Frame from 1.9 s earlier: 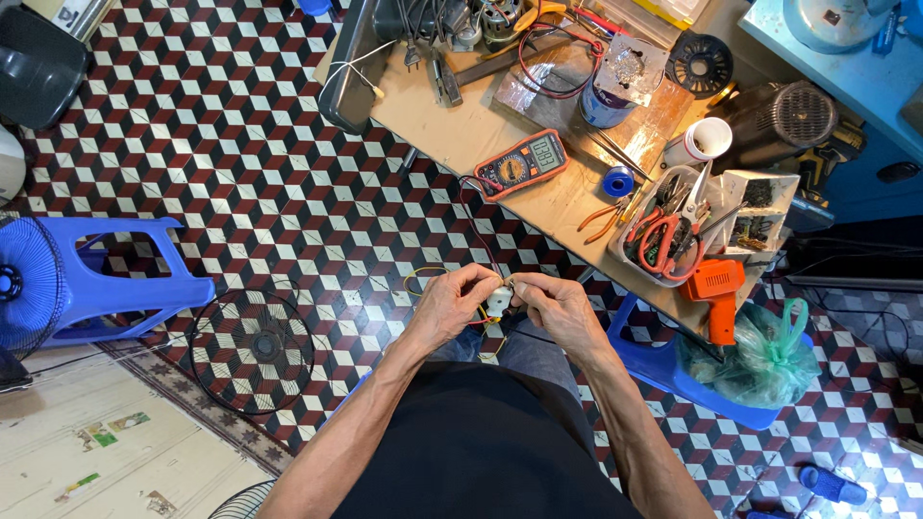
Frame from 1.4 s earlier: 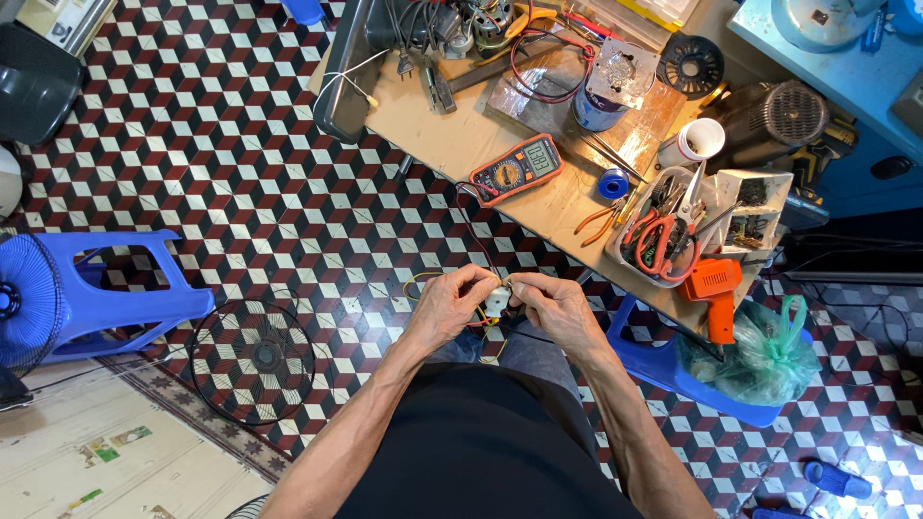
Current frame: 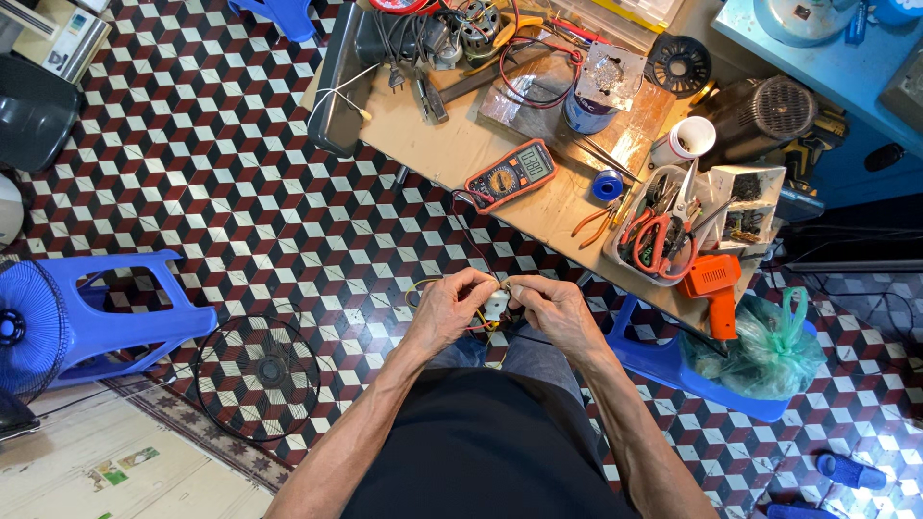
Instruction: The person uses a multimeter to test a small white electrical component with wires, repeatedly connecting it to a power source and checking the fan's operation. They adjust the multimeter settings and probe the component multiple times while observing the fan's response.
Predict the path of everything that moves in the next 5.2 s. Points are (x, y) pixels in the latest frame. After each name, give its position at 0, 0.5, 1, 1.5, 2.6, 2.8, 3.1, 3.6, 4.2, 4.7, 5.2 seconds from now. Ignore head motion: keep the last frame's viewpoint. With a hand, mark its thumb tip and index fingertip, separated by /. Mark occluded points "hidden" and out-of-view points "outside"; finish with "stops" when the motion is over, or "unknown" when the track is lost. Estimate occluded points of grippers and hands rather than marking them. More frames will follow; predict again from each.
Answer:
white plug with yellow wires: (496, 304) (497, 304) (492, 299) (449, 313) (413, 472) outside outside (438, 510) (445, 516) (457, 503) (458, 507)
red multimeter probe with lead: (475, 321) (476, 321) (469, 318) hidden outside outside outside (445, 517) outside (471, 510) (473, 514)
black multimeter probe with lead: (516, 316) (517, 316) (512, 310) hidden (422, 455) (435, 517) outside (439, 504) (449, 509) (462, 497) (462, 500)
left hand: (494, 285)/(495, 287) (493, 284)/(497, 287) (487, 280)/(490, 286) (432, 303)/(436, 303) outside outside outside outside outside outside outside
right hand: (519, 290)/(506, 282) (520, 289)/(507, 282) (514, 284)/(501, 276) (458, 289)/(447, 291) (417, 486)/(432, 479) outside outside outside/(455, 512) outside (461, 509)/(483, 507) (462, 516)/(480, 509)

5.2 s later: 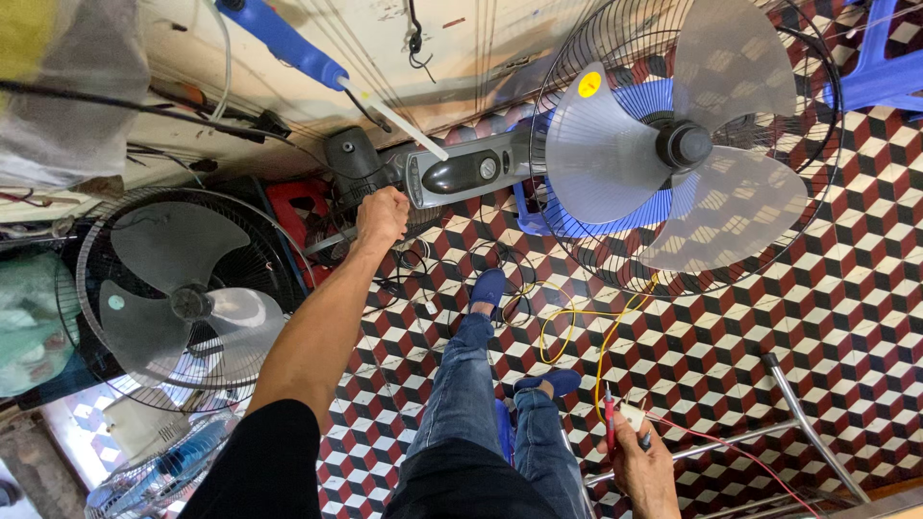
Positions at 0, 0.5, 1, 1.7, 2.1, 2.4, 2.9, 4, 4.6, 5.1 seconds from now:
white plug with yellow wires: (630, 418) (630, 421) (644, 420) outside outside outside outside outside outside outside
red multimeter probe with lead: (610, 421) (608, 420) (623, 423) outside outside outside outside outside outside outside
black multimeter probe with lead: (645, 440) (642, 442) (656, 445) outside outside outside outside outside outside outside
left hand: (410, 197)/(412, 198) (411, 203)/(410, 194) (412, 208)/(413, 196) outside outside outside outside outside outside outside
right hand: (620, 415)/(610, 431) (620, 417)/(606, 424) (634, 418)/(621, 427) outside outside outside outside outside outside outside

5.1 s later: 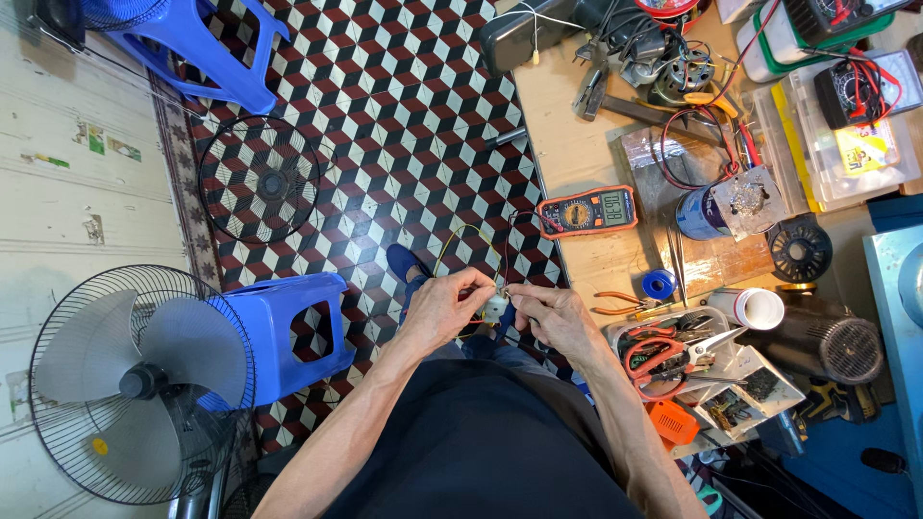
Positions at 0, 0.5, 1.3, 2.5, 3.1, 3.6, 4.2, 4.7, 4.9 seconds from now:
white plug with yellow wires: (495, 307) (491, 305) (505, 312) (504, 319) (503, 320) (504, 321) (519, 345) (515, 365) (513, 366)
red multimeter probe with lead: (473, 317) (469, 313) (481, 300) hidden hidden hidden (486, 354) stops
black multimeter probe with lead: (526, 317) (523, 315) hidden hidden hidden hidden (548, 352) (549, 369) (550, 367)
left hand: (492, 291)/(491, 292) (489, 290)/(487, 290) (505, 299)/(503, 297) (503, 305)/(501, 304) (503, 306)/(502, 306) (505, 305)/(503, 307) (519, 326)/(514, 325) (514, 346)/(511, 349) (512, 346)/(508, 349)
right hand: (522, 300)/(510, 287) (519, 299)/(507, 286) (533, 315)/(518, 297) (530, 316)/(514, 300) (530, 317)/(515, 302) (530, 317)/(516, 303) (544, 336)/(529, 326) (539, 351)/(523, 347) (537, 349)/(521, 346)

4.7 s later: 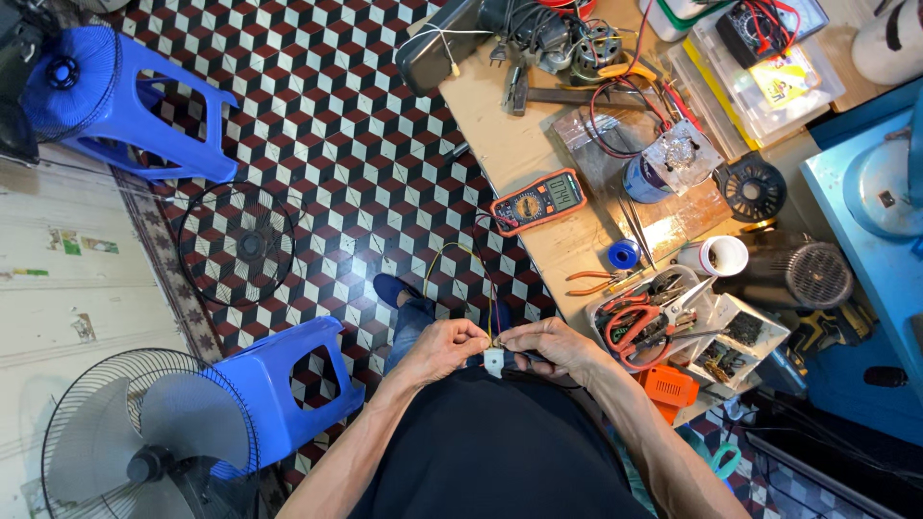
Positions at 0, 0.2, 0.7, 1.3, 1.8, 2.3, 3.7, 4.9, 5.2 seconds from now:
white plug with yellow wires: (493, 360) (492, 361) (494, 359) (494, 357) (492, 357) (501, 338) (451, 286) stops
red multimeter probe with lead: (464, 356) (463, 356) hidden hidden hidden (470, 345) (418, 254) stops
black multimeter probe with lead: (528, 356) (529, 354) (531, 353) (531, 351) (530, 351) (539, 344) (469, 318) stops
left hand: (487, 341)/(486, 345) (486, 342)/(484, 346) (488, 340)/(486, 346) (486, 337)/(486, 344) (484, 336)/(484, 343) (498, 316)/(496, 321) (465, 267)/(462, 271) stops
right hand: (514, 341)/(499, 341) (512, 340)/(498, 341) (513, 338)/(500, 338) (512, 336)/(500, 337) (512, 336)/(498, 338) (527, 326)/(510, 320) (480, 295)/(473, 286) stops

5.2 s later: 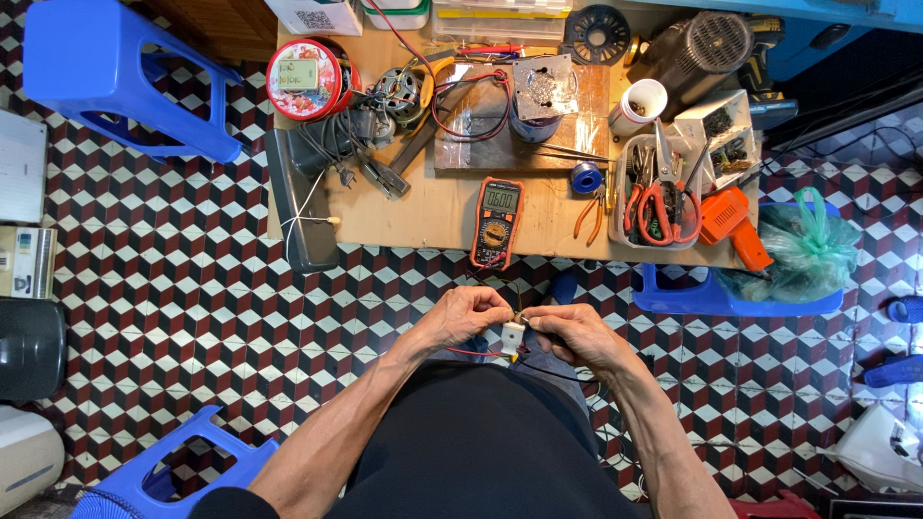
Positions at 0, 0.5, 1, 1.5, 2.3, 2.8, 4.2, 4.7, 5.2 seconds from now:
white plug with yellow wires: (512, 336) (514, 337) (508, 335) (499, 320) (548, 343) (582, 399) (641, 450) (649, 457) (651, 453)
red multimeter probe with lead: (467, 347) (467, 348) (462, 346) (458, 341) (534, 402) (583, 442) (657, 487) (668, 495) (669, 492)
black multimeter probe with lead: (551, 340) (551, 342) (546, 340) (538, 318) (567, 310) (587, 365) (636, 410) stops
left hand: (508, 315)/(506, 318) (510, 315)/(508, 318) (503, 313)/(502, 315) (491, 299)/(492, 303) (525, 338)/(525, 339) (561, 405)/(563, 400) (623, 464)/(622, 452) (632, 470)/(629, 458) (633, 467)/(631, 457)
right hand: (539, 317)/(522, 315) (538, 318)/(523, 315) (534, 316)/(519, 313) (522, 299)/(506, 301) (543, 315)/(533, 324) (567, 373)/(559, 385) (622, 432)/(618, 445) stops

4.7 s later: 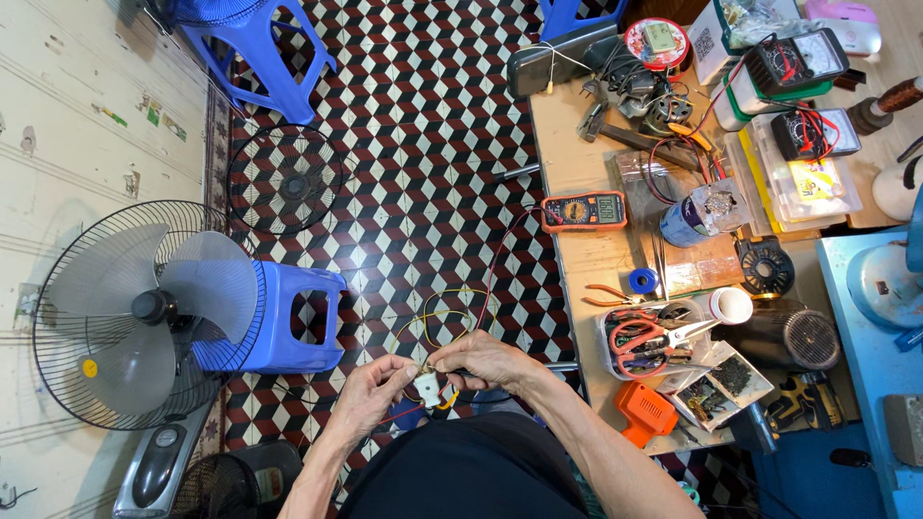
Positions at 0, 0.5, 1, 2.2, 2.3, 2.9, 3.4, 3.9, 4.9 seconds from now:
white plug with yellow wires: (427, 388) (429, 390) (431, 383) (373, 357) (364, 361) (409, 361) (428, 374) (419, 394) (418, 392)
red multimeter probe with lead: (398, 409) (400, 411) (403, 407) (327, 454) (314, 440) (390, 354) (410, 363) (402, 382) (402, 382)
black multimeter probe with lead: (461, 375) (462, 376) (463, 368) (389, 351) (379, 356) (423, 356) (442, 368) (431, 387) (430, 386)
left hand: (415, 370)/(419, 374) (417, 372)/(420, 377) (420, 367)/(423, 372) (285, 414)/(296, 404) (270, 415)/(282, 405) (182, 499)/(190, 492) outside outside outside
right hand: (440, 362)/(428, 365) (443, 363)/(429, 365) (446, 358)/(433, 360) (365, 373)/(374, 374) (356, 377)/(367, 382) (404, 372)/(407, 367) (416, 390)/(425, 381) (407, 407)/(418, 397) (412, 404)/(420, 396)

